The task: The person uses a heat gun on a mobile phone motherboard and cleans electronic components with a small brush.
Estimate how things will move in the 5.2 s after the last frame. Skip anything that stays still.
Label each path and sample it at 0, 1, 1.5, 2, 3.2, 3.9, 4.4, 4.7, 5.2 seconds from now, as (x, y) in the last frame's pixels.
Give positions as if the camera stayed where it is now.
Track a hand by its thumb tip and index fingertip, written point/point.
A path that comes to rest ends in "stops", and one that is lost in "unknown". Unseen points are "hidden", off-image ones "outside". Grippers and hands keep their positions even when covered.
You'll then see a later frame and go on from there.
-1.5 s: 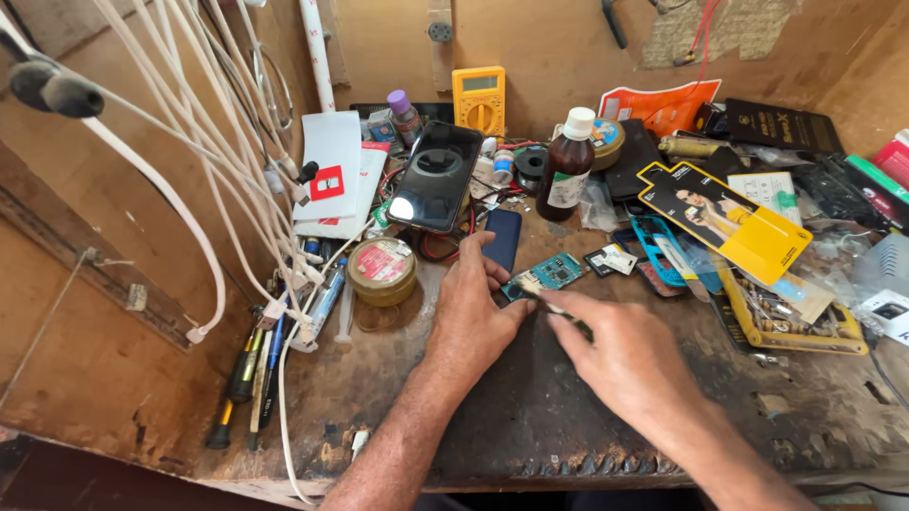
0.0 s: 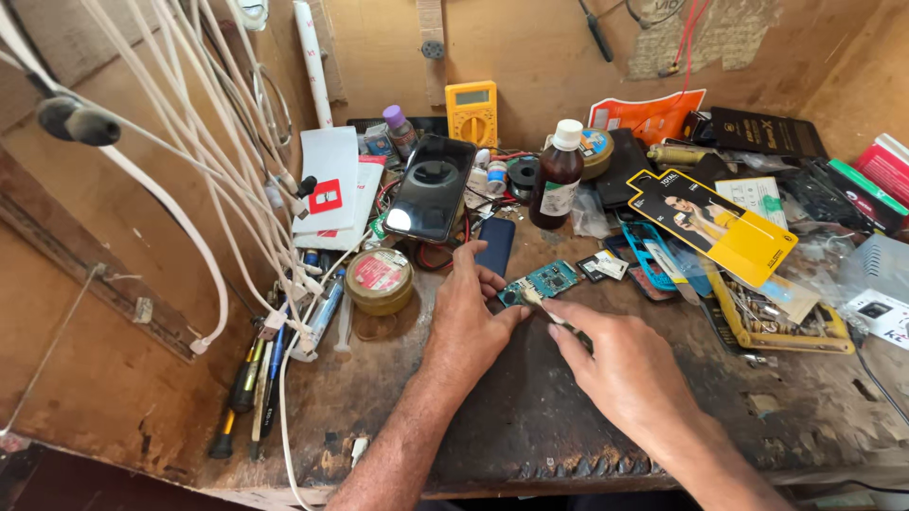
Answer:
left hand: (524, 310)/(482, 243) (526, 311)/(484, 244) (526, 311)/(483, 245) (531, 325)/(505, 244) (521, 327)/(503, 257) (519, 327)/(514, 265) (525, 314)/(491, 244) (520, 311)/(486, 245) (521, 309)/(491, 251)

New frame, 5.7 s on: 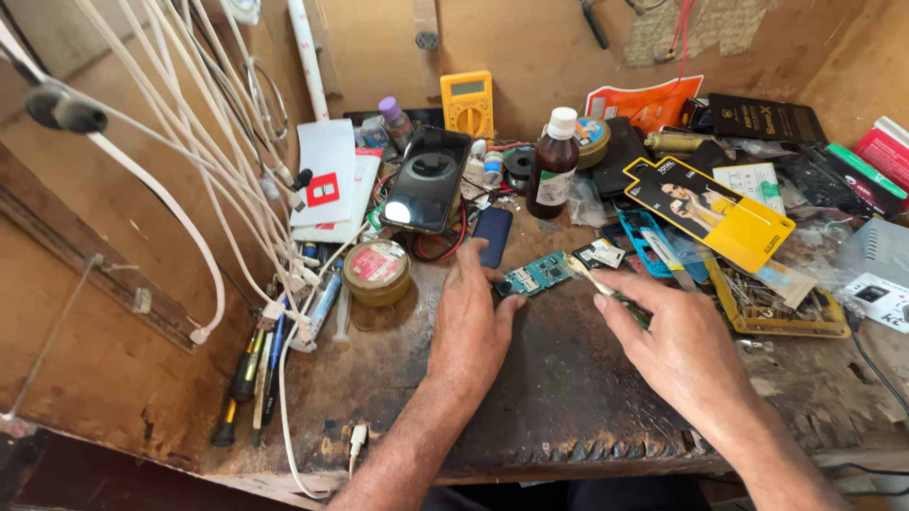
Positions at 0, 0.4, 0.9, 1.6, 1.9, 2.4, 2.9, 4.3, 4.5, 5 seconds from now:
right hand: (597, 307)/(598, 283) (582, 313)/(579, 279) (551, 322)/(544, 291) (566, 330)/(560, 300) (548, 319)/(542, 290) (555, 321)/(547, 292) (554, 321)/(543, 287) (563, 304)/(553, 266) (558, 309)/(544, 281) (567, 312)/(549, 278)

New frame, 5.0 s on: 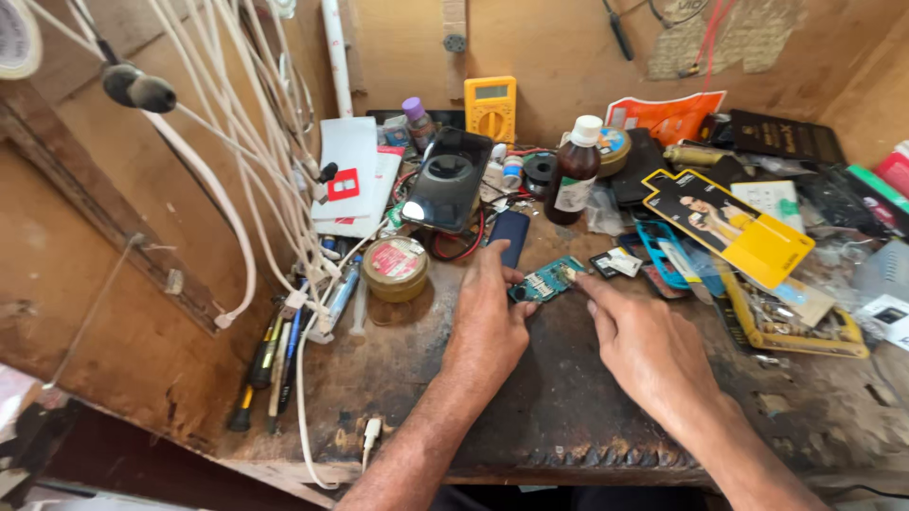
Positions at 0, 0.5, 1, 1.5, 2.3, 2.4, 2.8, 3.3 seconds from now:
left hand: (525, 308)/(504, 245) (525, 310)/(504, 246) (528, 312)/(507, 248) (562, 302)/(533, 239) (553, 298)/(534, 236) stops
right hand: (590, 322)/(573, 287) (588, 310)/(572, 277) (584, 314)/(573, 282) (615, 298)/(616, 267) (585, 302)/(573, 275) (578, 298)/(566, 269) (581, 293)/(569, 268) (585, 292)/(574, 266)

